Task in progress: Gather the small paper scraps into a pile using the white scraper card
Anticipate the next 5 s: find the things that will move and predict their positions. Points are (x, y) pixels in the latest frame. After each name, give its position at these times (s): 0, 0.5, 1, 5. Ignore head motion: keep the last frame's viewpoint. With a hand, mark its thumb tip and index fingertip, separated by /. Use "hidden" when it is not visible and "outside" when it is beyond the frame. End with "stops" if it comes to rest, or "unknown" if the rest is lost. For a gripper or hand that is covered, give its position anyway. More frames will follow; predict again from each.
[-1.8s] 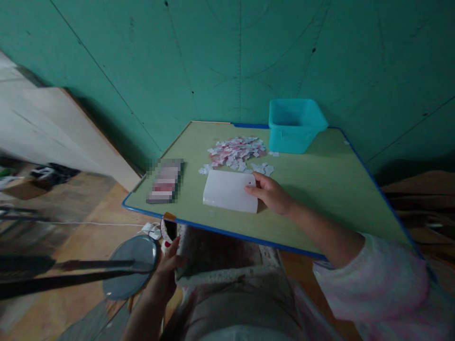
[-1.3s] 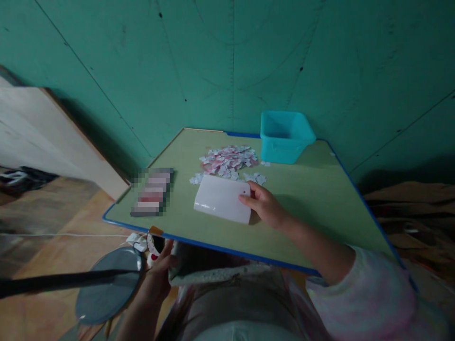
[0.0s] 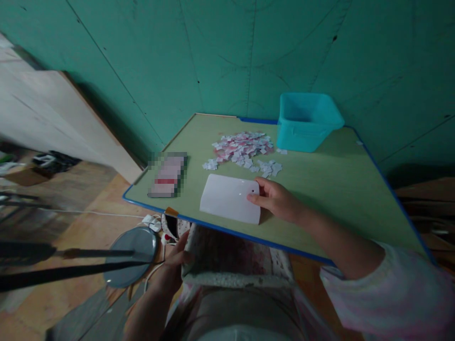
white scraper card: (230, 198) (227, 207) (277, 144) (258, 162)
left hand: (191, 254)/(195, 231) (197, 245)/(201, 223) (202, 240)/(206, 217) (202, 239)/(206, 219)
right hand: (247, 197)/(248, 195) (245, 206)/(247, 203) (294, 149)/(295, 144) (273, 163)/(272, 161)

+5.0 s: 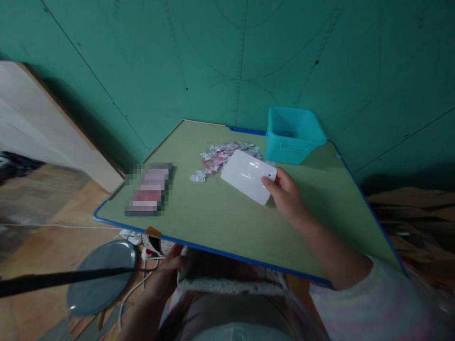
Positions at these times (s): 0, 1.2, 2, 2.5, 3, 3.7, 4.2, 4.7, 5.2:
white scraper card: (248, 176) (228, 193) (221, 225) (240, 210) (234, 199) (222, 213) (219, 219) (218, 218) (215, 226)
stained gray rectangular bin: (232, 275) (223, 277) (224, 279) (224, 278) (226, 277) (228, 277) (228, 278) stops
left hand: (188, 260)/(193, 235) (177, 271)/(181, 245) (179, 270)/(183, 245) (179, 266)/(183, 243) (183, 264)/(188, 238) (184, 264)/(187, 239) (187, 266)/(190, 238) unknown
right hand: (263, 178)/(262, 175) (247, 193)/(244, 188) (244, 215)/(232, 218) (257, 202)/(253, 204) (248, 202)/(246, 201) (237, 217)/(235, 218) (235, 223)/(232, 223) (235, 223)/(232, 223) (233, 230)/(230, 231)

